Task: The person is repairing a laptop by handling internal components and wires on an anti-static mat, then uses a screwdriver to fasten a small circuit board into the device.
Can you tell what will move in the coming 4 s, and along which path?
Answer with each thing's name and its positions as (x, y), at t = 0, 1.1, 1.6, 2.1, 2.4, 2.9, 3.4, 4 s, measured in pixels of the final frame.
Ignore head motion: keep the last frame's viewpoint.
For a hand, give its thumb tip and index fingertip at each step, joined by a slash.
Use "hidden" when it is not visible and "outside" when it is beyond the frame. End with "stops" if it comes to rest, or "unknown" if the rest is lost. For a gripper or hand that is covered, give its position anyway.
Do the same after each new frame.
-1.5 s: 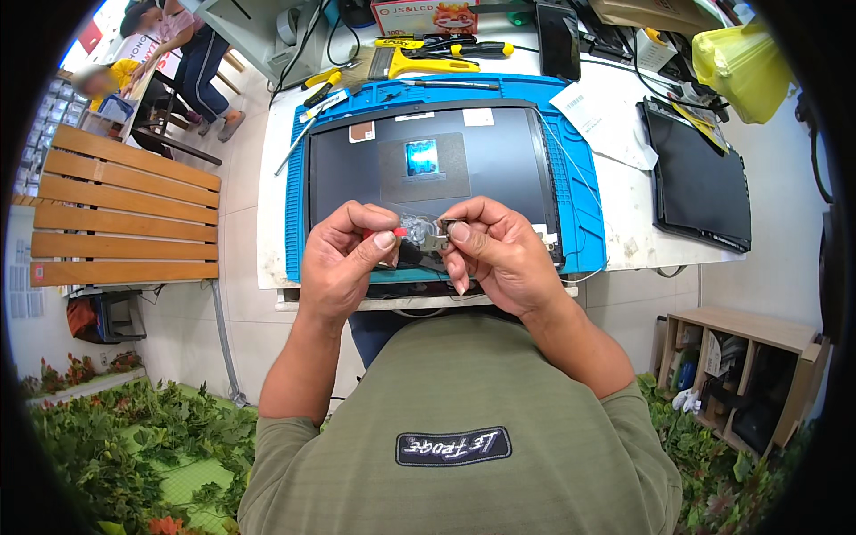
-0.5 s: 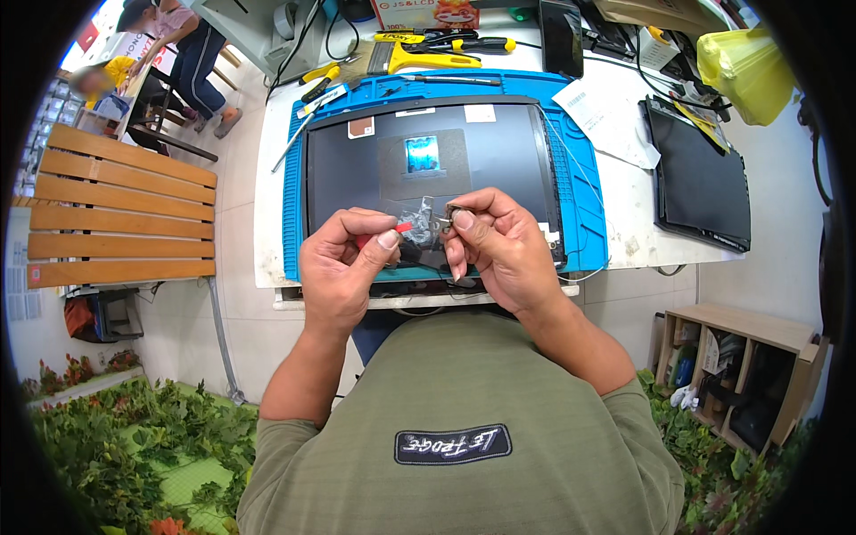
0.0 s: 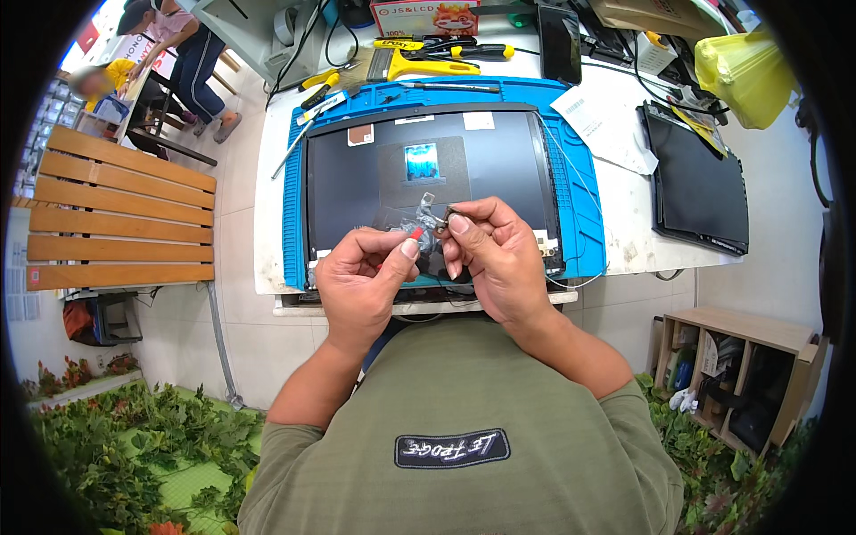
small metal laptop hinge: (433, 215) (438, 210) (441, 211) (442, 209) (442, 209) (461, 201) (441, 225) (440, 241)
small red plastic spatula: (411, 237) (415, 228) (420, 230) (417, 233) (420, 230) (386, 225) (406, 222) (401, 221)
left hand: (409, 244)/(405, 238) (417, 238)/(410, 232) (423, 245)/(422, 237) (422, 247)/(420, 243) (421, 244)/(420, 240) (399, 239)/(394, 213) (398, 234)/(407, 220) (386, 231)/(399, 218)
right hand: (459, 220)/(450, 209) (464, 216)/(456, 208) (466, 218)/(459, 210) (464, 217)/(458, 208) (467, 216)/(459, 205) (488, 206)/(477, 195) (469, 219)/(452, 213) (460, 235)/(441, 227)

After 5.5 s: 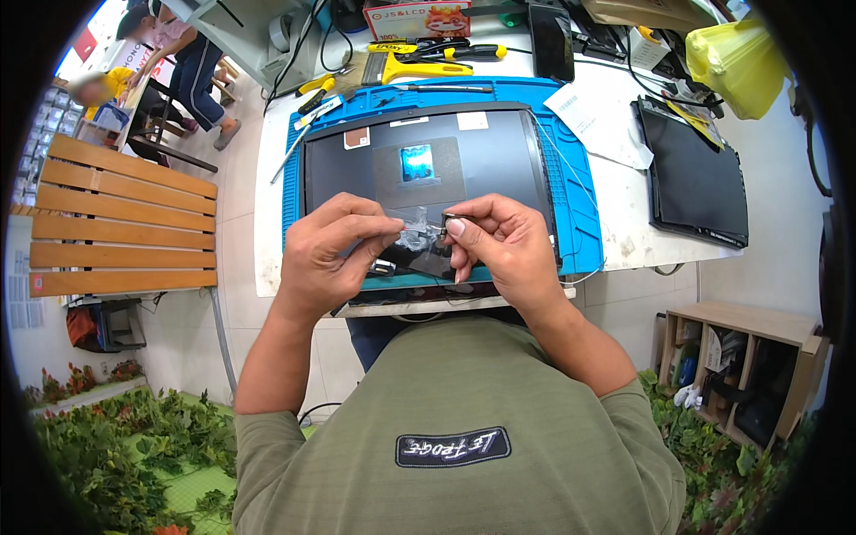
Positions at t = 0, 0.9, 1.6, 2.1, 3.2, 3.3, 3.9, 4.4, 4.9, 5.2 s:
small red plastic spatula: (393, 234) (388, 266) (389, 267) (391, 264) (407, 234) (402, 232) (395, 236) (385, 226) stops
left hand: (391, 237)/(397, 224) (409, 251)/(411, 241) (410, 249)/(413, 240) (412, 251)/(416, 242) (396, 243)/(407, 238) (391, 242)/(402, 237) (385, 243)/(391, 234) (388, 239)/(382, 224) stops

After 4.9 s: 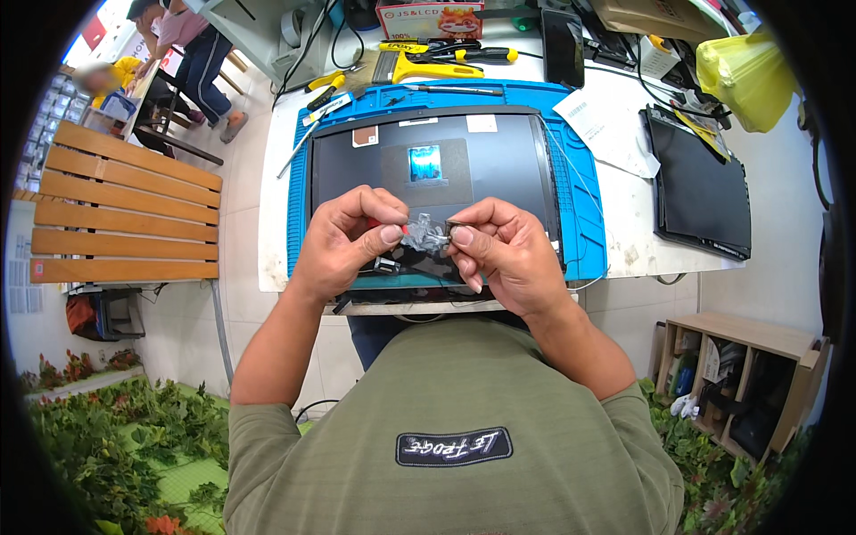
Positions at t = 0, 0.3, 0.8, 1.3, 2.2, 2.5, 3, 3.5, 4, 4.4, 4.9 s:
small metal laptop hinge: (435, 234) (436, 235) (436, 232) (434, 233) (439, 238) (489, 225) (508, 213) (513, 187) (555, 262) (533, 291) (530, 297)
small red plastic spatula: (388, 227) (388, 228) (384, 224) (383, 229) (384, 221) (353, 212) (377, 232) stops
left hand: (399, 235)/(396, 224) (396, 235)/(393, 224) (391, 230)/(389, 222) (393, 235)/(386, 226) (395, 232)/(393, 222) (373, 217)/(370, 207) (383, 229)/(375, 203) (478, 228)/(478, 190) (528, 281)/(526, 264) (519, 303)/(518, 289) (518, 301)/(520, 285)
right hand: (459, 229)/(448, 222) (459, 232)/(451, 225) (462, 228)/(451, 220) (461, 229)/(451, 220) (463, 234)/(452, 226) (519, 225)/(508, 213) (535, 217)/(523, 201) (539, 207)/(529, 189) (561, 285)/(561, 270) (536, 307)/(541, 292) (536, 301)/(542, 291)

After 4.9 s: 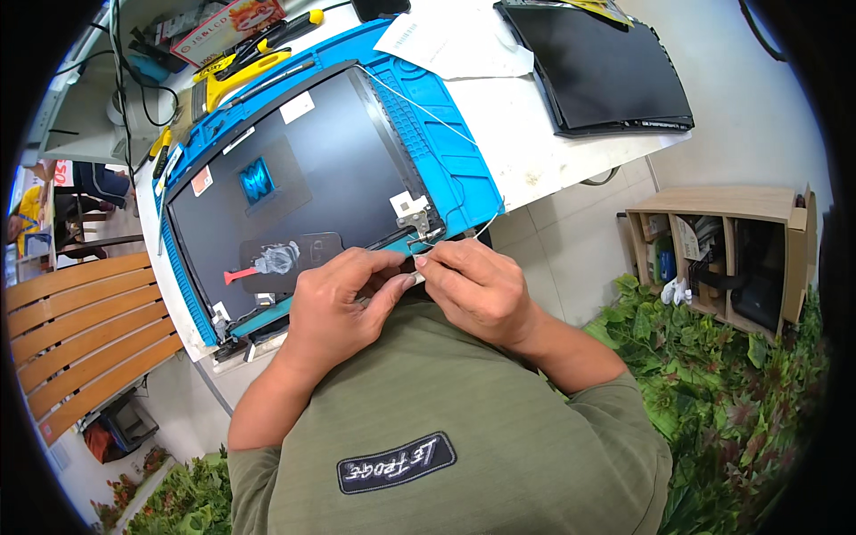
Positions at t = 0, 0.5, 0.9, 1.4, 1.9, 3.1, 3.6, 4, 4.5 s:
small metal laptop hinge: (417, 272) (421, 267) (426, 267) (426, 265) (429, 266) (432, 252) stops
left hand: (407, 280)/(400, 262) (408, 272)/(412, 261) (414, 267)/(413, 258) (419, 262)/(411, 259) (417, 261)/(416, 255) (419, 264)/(419, 261) stops
right hand: (428, 272)/(427, 261) (432, 277)/(430, 265) (436, 271)/(429, 257) (446, 272)/(431, 255) (449, 270)/(436, 251) (453, 265)/(437, 252) (450, 263)/(439, 250) (455, 262)/(439, 247) (457, 265)/(440, 247)

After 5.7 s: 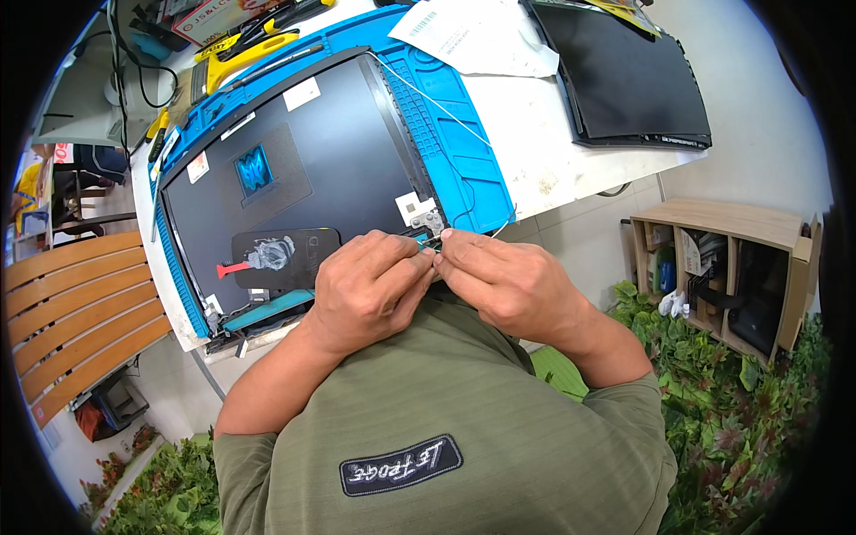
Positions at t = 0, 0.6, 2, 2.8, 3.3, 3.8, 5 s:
left hand: (429, 268)/(426, 260) (429, 269)/(426, 262) (421, 276)/(425, 258) (402, 251)/(410, 236) stops
right hand: (460, 276)/(448, 262) (458, 273)/(457, 267) (458, 274)/(461, 271) (460, 277)/(467, 276) (460, 276)/(465, 275) (468, 262)/(450, 246) (473, 215)/(452, 211)

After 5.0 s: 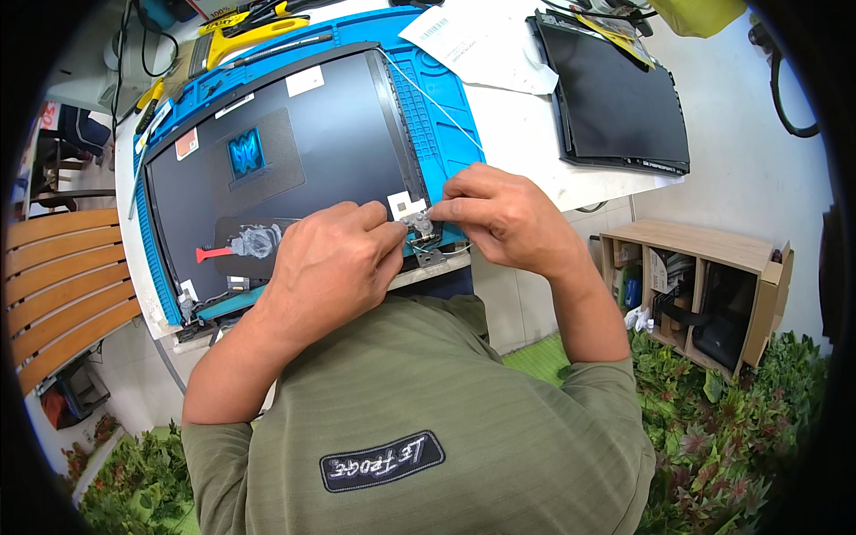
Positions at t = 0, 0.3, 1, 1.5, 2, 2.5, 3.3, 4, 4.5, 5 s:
right hand: (459, 219)/(439, 214) (456, 217)/(441, 214) (455, 216)/(442, 214) (466, 242)/(453, 224) (443, 268)/(439, 244) stops

